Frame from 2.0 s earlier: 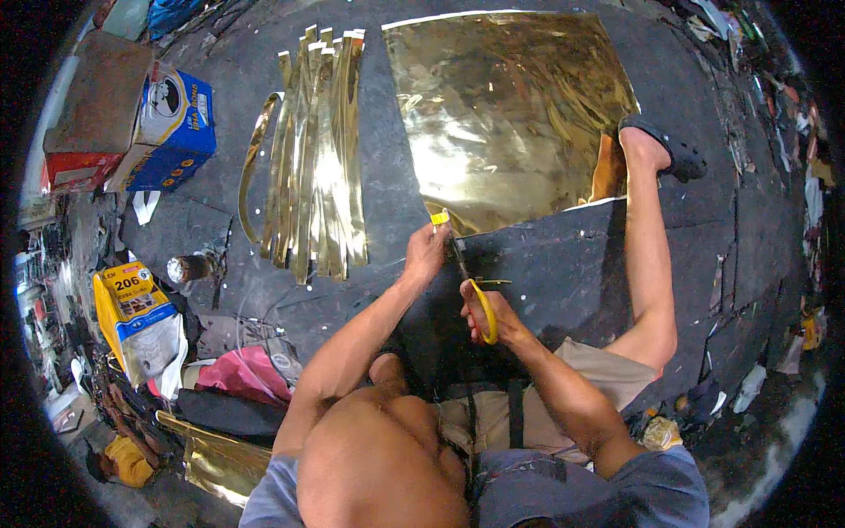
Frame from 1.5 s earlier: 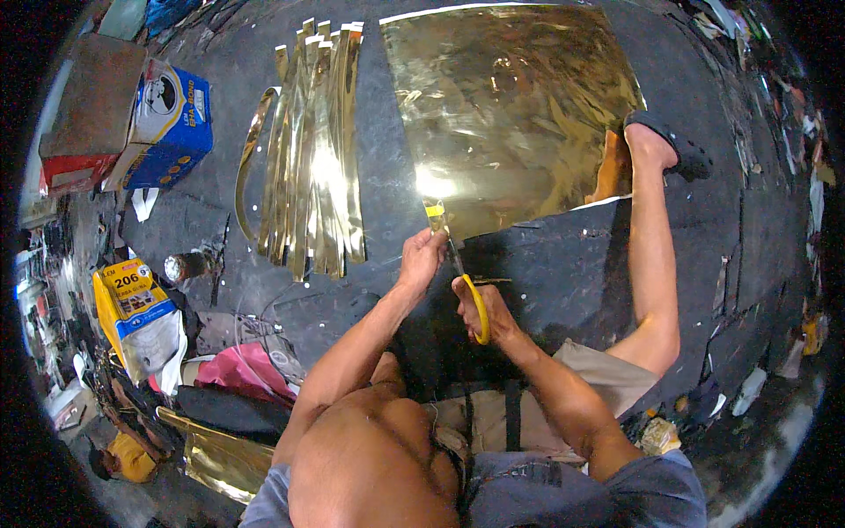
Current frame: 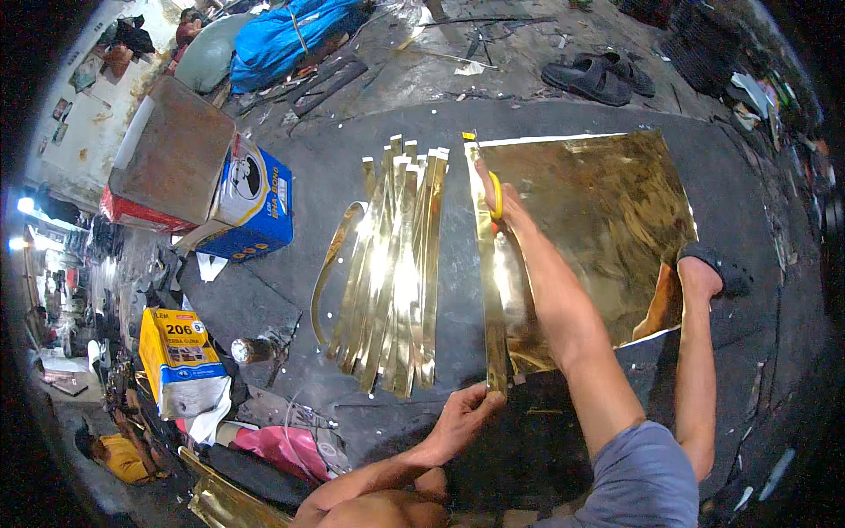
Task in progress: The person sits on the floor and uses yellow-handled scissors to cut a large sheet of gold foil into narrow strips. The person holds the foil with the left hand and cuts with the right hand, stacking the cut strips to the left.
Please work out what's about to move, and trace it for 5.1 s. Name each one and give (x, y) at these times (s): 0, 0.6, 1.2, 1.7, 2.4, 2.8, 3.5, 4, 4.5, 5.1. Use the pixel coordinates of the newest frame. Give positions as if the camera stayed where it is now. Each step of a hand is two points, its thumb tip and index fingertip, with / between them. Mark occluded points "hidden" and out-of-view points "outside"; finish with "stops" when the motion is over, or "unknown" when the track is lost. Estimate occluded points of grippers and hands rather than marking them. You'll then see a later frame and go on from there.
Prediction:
yellow and red handled scissors: (487, 181) (523, 197) (556, 425) (490, 438) (494, 407) (492, 406) (489, 315) (487, 205) (480, 160) (532, 293)
large gold foil sheet: (594, 240) (594, 240) (579, 249) (565, 271) (572, 267) (568, 265) (567, 259) (580, 252) (580, 252) (573, 262)
gold foil strip: (488, 264) (438, 265) (444, 258) hidden hidden hidden hidden hidden hidden hidden
gold foil strip: hidden hidden hidden hidden hidden hidden hidden (477, 272) (466, 268) (436, 264)
left hand: (500, 393)/(501, 405) (422, 361)/(396, 340) (493, 314)/(490, 313) (483, 336)/(478, 339) (485, 359)/(485, 367) (483, 358)/(487, 368) (483, 361)/(487, 371) (480, 382)/(487, 380) (460, 396)/(463, 407) (473, 358)/(460, 342)
right hand: (477, 162)/(481, 193) (536, 175)/(521, 219) (571, 427)/(533, 452) (495, 440)/(478, 465) (489, 407)/(487, 433) (485, 410)/(487, 432) (481, 325)/(486, 339) (482, 193)/(483, 228) (476, 144)/(473, 185) (543, 281)/(520, 321)

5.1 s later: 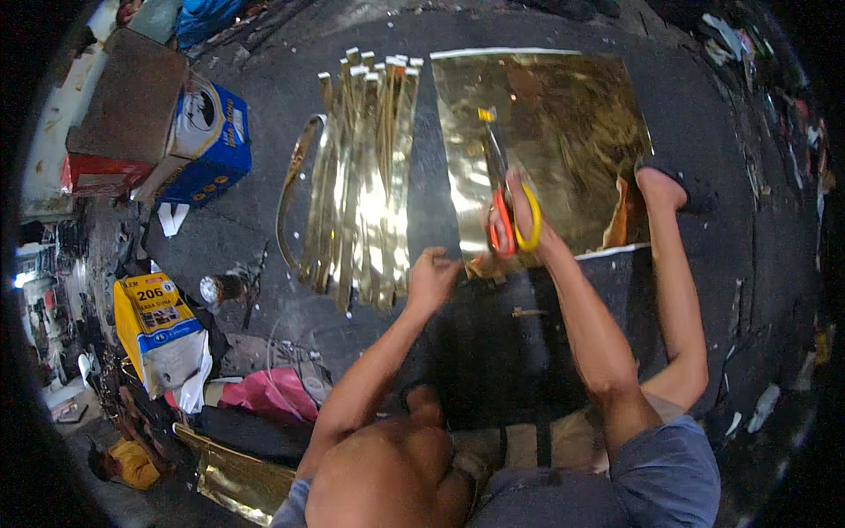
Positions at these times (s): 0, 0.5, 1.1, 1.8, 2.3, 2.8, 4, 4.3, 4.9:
yellow and red handled scissors: (506, 187) (495, 342) (503, 337) (497, 316) (497, 313) (483, 243) (467, 70) (466, 74) (492, 74)
gold foil strip: hidden hidden hidden hidden hidden hidden (459, 165) (431, 150) (390, 167)
left hand: (451, 265)/(436, 250) (468, 249)/(466, 245) (468, 253)/(469, 259) (478, 266)/(478, 275) (478, 267)/(480, 275) (480, 267)/(480, 279) (482, 293)/(477, 299) (435, 269)/(430, 273) (375, 272)/(345, 255)
right hand: (516, 173)/(496, 219) (502, 343)/(489, 377) (508, 332)/(499, 369) (496, 315)/(492, 346) (492, 310)/(492, 347) (476, 255)/(477, 269) (462, 49)/(450, 88) (464, 34)/(455, 76) (488, 62)/(484, 102)

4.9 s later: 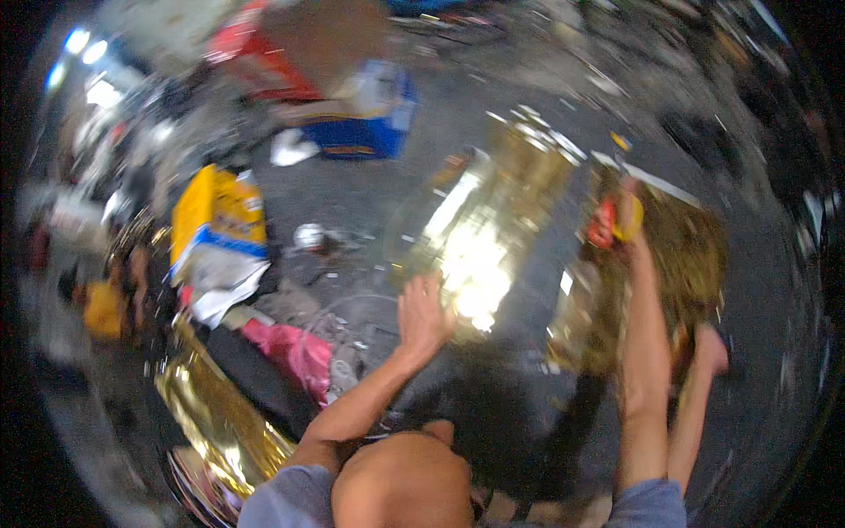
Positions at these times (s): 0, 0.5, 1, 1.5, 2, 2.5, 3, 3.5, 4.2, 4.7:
yellow and red handled scissors: (619, 198) (554, 427) (538, 411) (541, 401) (545, 395) (567, 313) (591, 211) (599, 182) (602, 371) (546, 421)
large gold foil sheet: (640, 271) (634, 289) (634, 289) (634, 290) (633, 289) (635, 284) (645, 285) (645, 285) (636, 289) (638, 291)
gold foil strip: hidden hidden hidden hidden hidden hidden (575, 268) (570, 265) (521, 245) (521, 245)
left hand: (451, 315)/(433, 288) (540, 339)/(537, 337) (541, 335)/(539, 338) (542, 358)/(537, 369) (546, 357)/(543, 369) (550, 362)/(548, 372) (556, 373)/(554, 382) (534, 375)/(528, 387) (546, 340)/(540, 335) (554, 338)/(554, 341)
right hand: (621, 186)/(603, 218) (567, 425)/(531, 448) (545, 410)/(514, 437) (541, 399)/(522, 429) (546, 391)/(525, 422) (570, 305)/(552, 330) (597, 196)/(585, 215) (605, 162)/(584, 189) (617, 367)/(578, 391) (556, 418)/(519, 444)

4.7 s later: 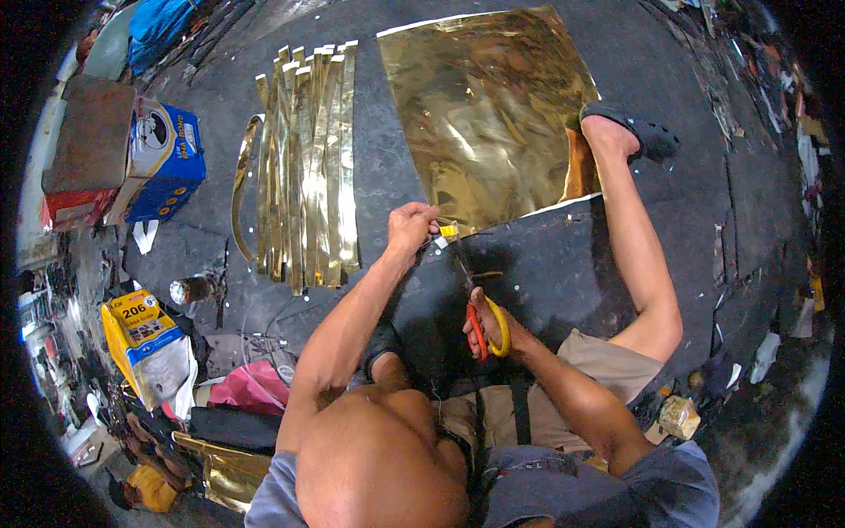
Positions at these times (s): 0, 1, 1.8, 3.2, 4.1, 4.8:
yellow and red handled scissors: (475, 296) (466, 272) (444, 207) (422, 44) (636, 270) (621, 266)
gold foil strip: hidden hidden hidden (352, 142) (334, 157) (334, 157)
left hand: (434, 211)/(437, 214) (443, 234)/(442, 245) (445, 233)/(444, 242) (321, 249)/(313, 247) (474, 232)/(478, 211) (424, 196)/(420, 200)
right hand: (479, 288)/(468, 332) (462, 270)/(466, 307) (444, 201)/(444, 237) (431, 33)/(421, 74) (673, 290)/(602, 290) (656, 287)/(587, 289)

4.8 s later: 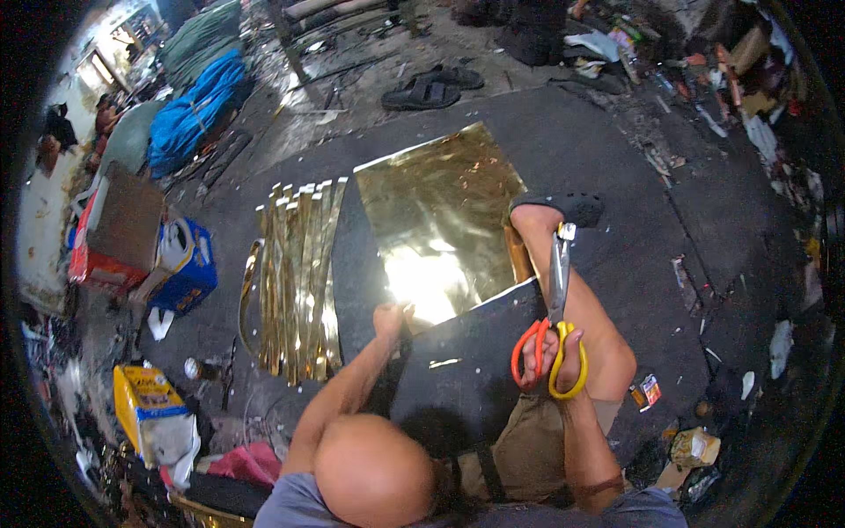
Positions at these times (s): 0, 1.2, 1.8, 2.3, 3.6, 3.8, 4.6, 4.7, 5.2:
yellow and red handled scissors: (554, 322) (413, 388) (417, 373) (410, 360) (348, 194) (350, 190) (405, 267) (435, 319) (431, 376)
large gold foil sheet: (446, 224) (425, 235) (431, 236) (427, 231) (428, 218) (428, 218) (420, 231) (432, 228) (431, 232)
gold foil strip: hidden hidden hidden hidden (351, 255) (349, 250) (326, 279) hidden hidden
left hand: (403, 302)/(401, 306) (385, 311)/(386, 315) (394, 328)/(396, 339) (394, 328)/(399, 332) (370, 332)/(379, 336) (364, 332)/(373, 336) (391, 329)/(385, 327) (399, 323)/(398, 324) (396, 317)/(398, 320)
right hand: (590, 330)/(530, 350) (414, 385)/(418, 422) (408, 374)/(420, 401) (402, 362)/(414, 391) (341, 178)/(352, 208) (343, 170)/(350, 201) (414, 251)/(411, 293) (433, 320)/(432, 348) (428, 374)/(433, 407)

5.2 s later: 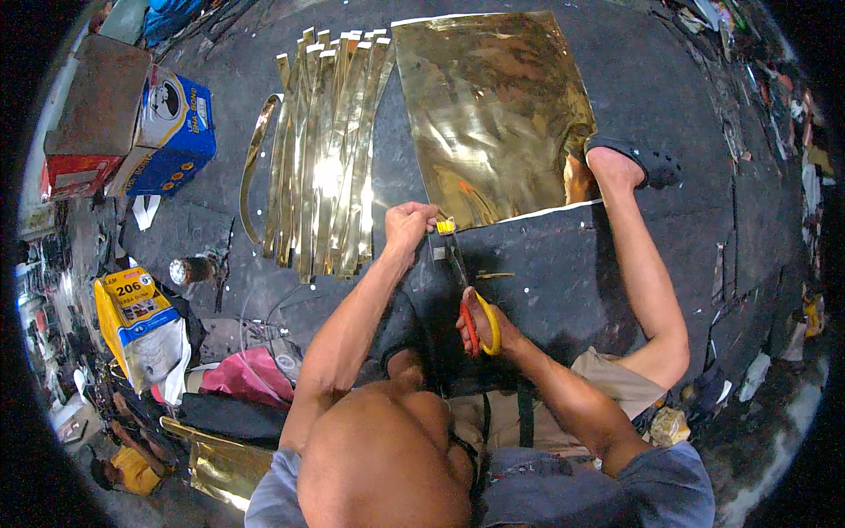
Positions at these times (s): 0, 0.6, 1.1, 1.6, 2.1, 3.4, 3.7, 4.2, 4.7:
yellow and red handled scissors: (469, 292) (462, 268) (449, 207) (419, 90) (407, 43) (469, 297) (468, 274) (474, 287) (467, 258)
gold foil strip: hidden hidden hidden (415, 133) (397, 115) (368, 135) stops
left hand: (433, 210)/(435, 215) (443, 220)/(447, 229) (445, 217)/(451, 229) (437, 227)/(441, 239) (421, 243)/(428, 254) (441, 199)/(442, 203) (440, 193)/(445, 197) (441, 194)/(444, 204) (448, 208)/(443, 221)
right hand: (470, 290)/(463, 327) (462, 265)/(460, 302) (449, 203)/(448, 238) (408, 73)/(411, 109) (404, 39)/(405, 60) (472, 296)/(461, 333) (471, 270)/(457, 310) (471, 286)/(467, 322) (467, 257)/(462, 293)

